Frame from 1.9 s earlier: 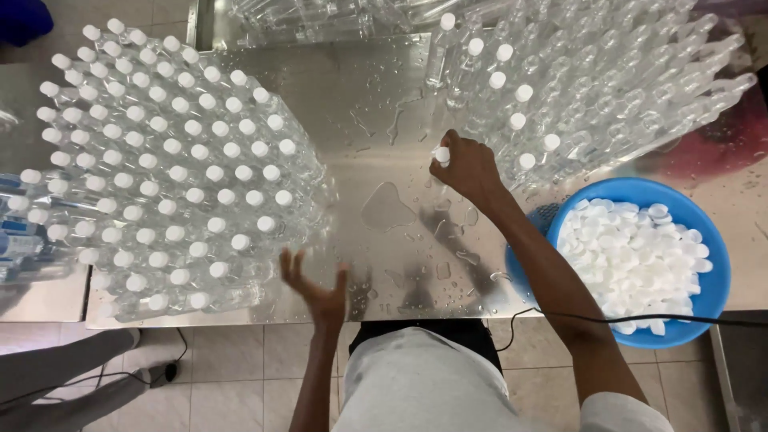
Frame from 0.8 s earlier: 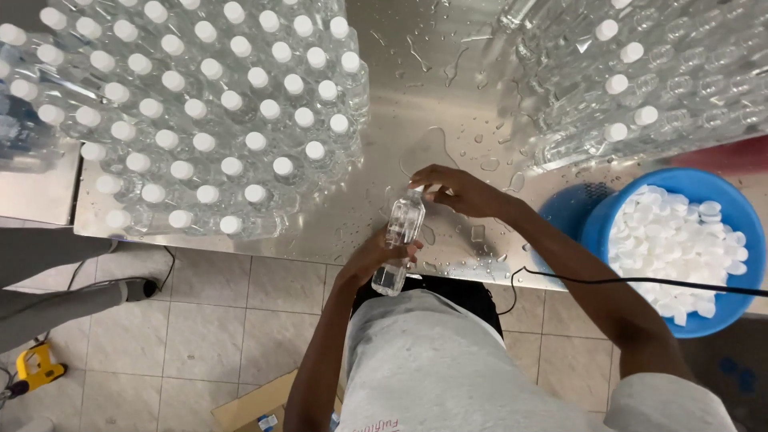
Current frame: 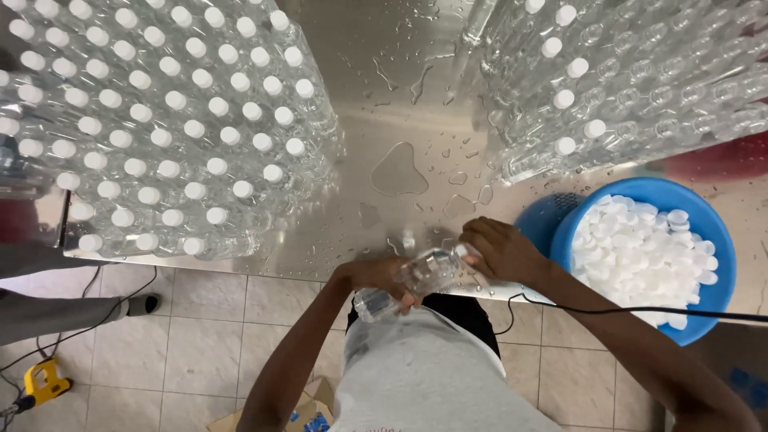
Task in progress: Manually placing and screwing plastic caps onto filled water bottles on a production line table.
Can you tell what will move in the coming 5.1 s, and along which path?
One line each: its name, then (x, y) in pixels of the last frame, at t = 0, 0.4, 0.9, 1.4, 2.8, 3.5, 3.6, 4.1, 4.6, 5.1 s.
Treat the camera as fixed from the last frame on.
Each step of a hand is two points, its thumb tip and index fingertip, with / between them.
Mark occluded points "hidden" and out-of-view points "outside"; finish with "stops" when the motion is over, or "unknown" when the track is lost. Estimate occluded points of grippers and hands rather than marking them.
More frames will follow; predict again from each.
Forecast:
clear water bottle with white cap: (410, 282) (406, 283) (332, 253) (255, 226) stops
clear water bottle with white cap: (533, 163) (533, 163) (533, 163) (533, 163) (356, 248) (375, 267) (387, 261) (407, 261) (395, 277) (337, 303)
left hand: (413, 298)/(427, 271) (414, 304)/(421, 271) (352, 261)/(323, 229) (281, 245)/(281, 245) (367, 243)/(368, 242) (381, 271)/(395, 256) (394, 278)/(401, 251) (415, 275)/(427, 248) (407, 299)/(399, 256) (347, 311)/(356, 291)
right hand: (463, 257)/(460, 238) (456, 235)/(456, 257) (333, 235)/(341, 227) (332, 206)/(332, 192) (404, 212)/(398, 200) (399, 218)/(395, 216) (413, 215)/(409, 218) (464, 241)/(455, 216) (440, 234)/(449, 251) (381, 249)/(393, 260)

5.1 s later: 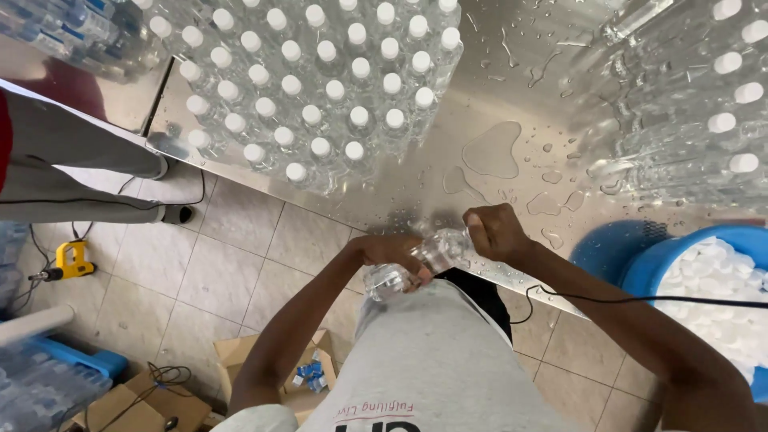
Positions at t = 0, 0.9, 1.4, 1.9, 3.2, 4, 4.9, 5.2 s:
clear water bottle with white cap: (420, 262) (341, 187) stops
clear water bottle with white cap: (689, 88) (689, 88) (679, 88) (539, 183) (516, 261) (432, 188) (394, 165) (394, 165)
clear water bottle with white cap: (690, 40) (690, 40) (690, 40) (690, 40) (690, 40) hidden (632, 70) (591, 139)
left hand: (432, 273)/(436, 256) (330, 206)/(336, 204) (462, 195)/(446, 178) (527, 209)/(519, 172) (511, 262)/(523, 272) (436, 210)/(414, 175) (465, 219)/(462, 209) (550, 198)/(525, 144)
right hand: (475, 222)/(478, 236) (438, 135)/(441, 114) (655, 74)/(676, 68) (577, 144)/(569, 125) (576, 242)/(571, 220) (434, 174)/(443, 168) (652, 42)/(680, 29) (603, 118)/(618, 108)

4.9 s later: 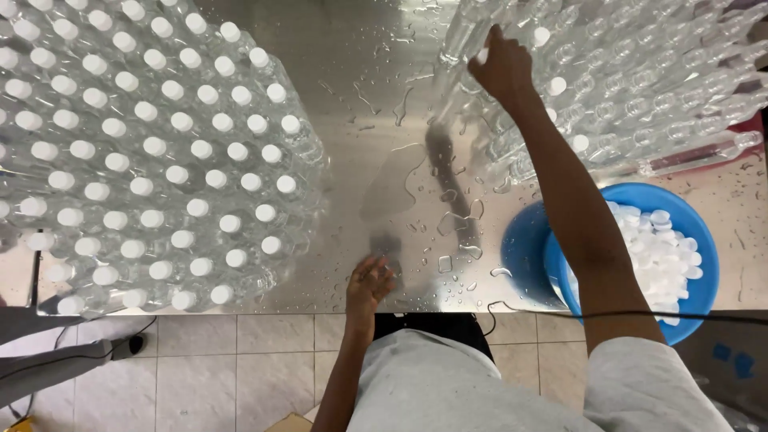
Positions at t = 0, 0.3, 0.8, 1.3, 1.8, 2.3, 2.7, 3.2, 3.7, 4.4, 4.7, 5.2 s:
clear water bottle with white cap: (469, 86) (441, 169) (398, 249) (378, 276) (374, 285) (407, 281) (336, 271) (274, 279) stops
clear water bottle with white cap: hidden hidden hidden hidden hidden hidden hidden hidden (448, 48) (415, 249) (416, 253) (412, 285)
left hand: (374, 269)/(373, 257) (432, 230)/(395, 186) (406, 243)/(413, 236) (385, 274)/(404, 253) (392, 296)/(404, 267) (414, 309)/(406, 271) (361, 282)/(325, 262) (279, 291)/(277, 284) (353, 285)/(358, 274) (428, 248)/(417, 236) (429, 251)/(421, 239) (420, 295)/(427, 260)
right hand: (475, 59)/(491, 42) (444, 147)/(457, 132) (440, 198)/(434, 188) (408, 223)/(403, 217) (416, 239)/(418, 227) (435, 257)/(447, 262) (332, 269)/(337, 255) (343, 147)/(337, 123) (455, 11)/outside (449, 191)/(448, 178) (456, 207)/(445, 192) (440, 229)/(447, 237)

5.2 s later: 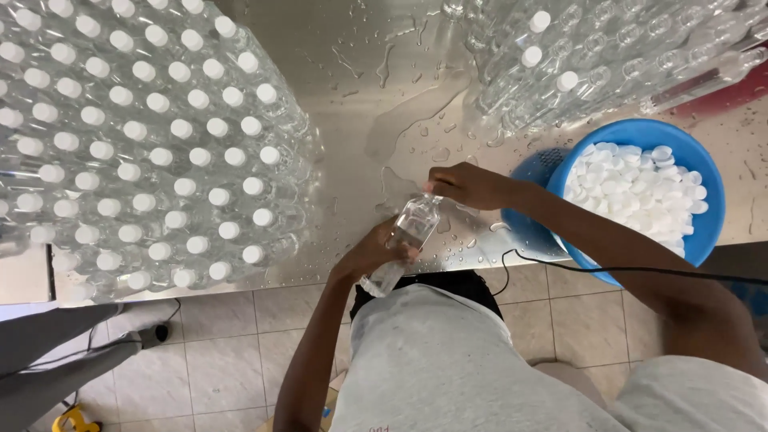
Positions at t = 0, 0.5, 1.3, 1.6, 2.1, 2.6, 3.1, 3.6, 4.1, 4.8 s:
clear water bottle with white cap: (404, 241) (380, 283) (325, 161) (303, 140) stops
clear water bottle with white cap: (506, 89) (506, 89) (506, 89) (506, 89) (482, 101) (394, 203) (372, 225) (385, 235) (379, 274) (330, 210)
left hand: (414, 250)/(419, 217) (381, 281)/(408, 277) (364, 223)/(337, 196) (361, 245)/(354, 226) (398, 229)/(396, 210) (413, 224)/(405, 201) (386, 224)/(386, 222) (401, 249)/(397, 229) (381, 283)/(396, 288) (355, 214)/(319, 207)
right hand: (428, 184)/(437, 192) (423, 250)/(423, 229) (297, 145)/(315, 134) (333, 85)/(339, 67) (490, 78)/(511, 59) (418, 162)/(417, 146) (405, 184)/(393, 169) (405, 185)/(419, 191) (423, 237)/(426, 231) (313, 198)/(322, 182)

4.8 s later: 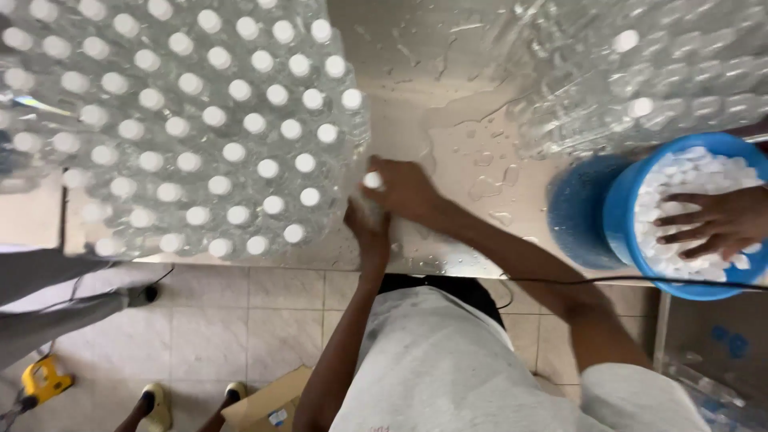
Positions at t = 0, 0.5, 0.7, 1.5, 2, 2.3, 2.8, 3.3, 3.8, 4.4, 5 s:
clear water bottle with white cap: (373, 202) (346, 195) stops
clear water bottle with white cap: (587, 72) (592, 87) (595, 93) (443, 234) (418, 280) (425, 258) (400, 196) (367, 156) stops
clear water bottle with white cap: (578, 23) (578, 23) (578, 23) (578, 23) (578, 23) (578, 23) (578, 23) (578, 23) (510, 113) (434, 245) (404, 288)
left hand: (394, 210)/(355, 196) (380, 231)/(384, 219) (419, 220)/(420, 214) (455, 262)/(447, 215) (422, 299)/(442, 291) (437, 277)/(430, 234) (418, 216)/(383, 178) (401, 255)/(384, 228) (469, 224)/(446, 188) (453, 271)/(445, 225) (399, 311)/(413, 304)
right hand: (364, 188)/(373, 173) (565, 56)/(591, 35) (568, 68)/(593, 49) (474, 196)/(498, 210) (467, 266)/(469, 237) (465, 215)/(480, 236) (403, 177)/(411, 166) (528, 30)/(541, 3) (520, 102)/(531, 87) (464, 198)/(493, 220) (455, 260)/(454, 249)

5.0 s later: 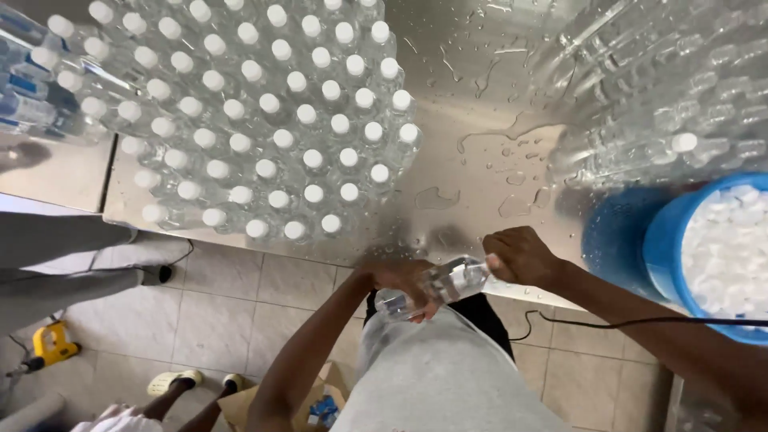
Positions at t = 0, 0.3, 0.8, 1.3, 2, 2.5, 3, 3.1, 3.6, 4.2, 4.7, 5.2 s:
clear water bottle with white cap: (433, 287) (437, 258) (439, 204) (414, 187) stops
clear water bottle with white cap: (631, 161) (631, 161) (631, 161) (631, 161) (520, 215) (453, 232) (459, 251) (453, 266) (454, 257) (386, 230) (381, 214) (381, 214)
clear water bottle with white cap: hidden hidden hidden hidden (666, 111) (666, 111) (666, 111) (666, 111) (666, 111) (666, 111) (666, 111) (613, 133)
left hand: (429, 307)/(442, 303) (433, 276)/(439, 239) (449, 231)/(418, 196) (437, 239)/(424, 222) (545, 244)/(522, 200) (472, 234)/(466, 227) (470, 274)/(473, 249) (471, 285)/(480, 266) (451, 274)/(457, 243) (403, 242)/(396, 235) (410, 236)/(407, 222) (462, 234)/(464, 233)
right hand: (487, 263)/(485, 253) (479, 233)/(489, 252) (444, 191)/(450, 187) (574, 125)/(591, 111) (562, 187)/(559, 174) (493, 184)/(476, 168) (504, 211)/(522, 230) (508, 230)/(515, 227) (499, 239)/(503, 256) (377, 219)/(381, 201) (631, 106)/(659, 92) (622, 106)/(638, 98)

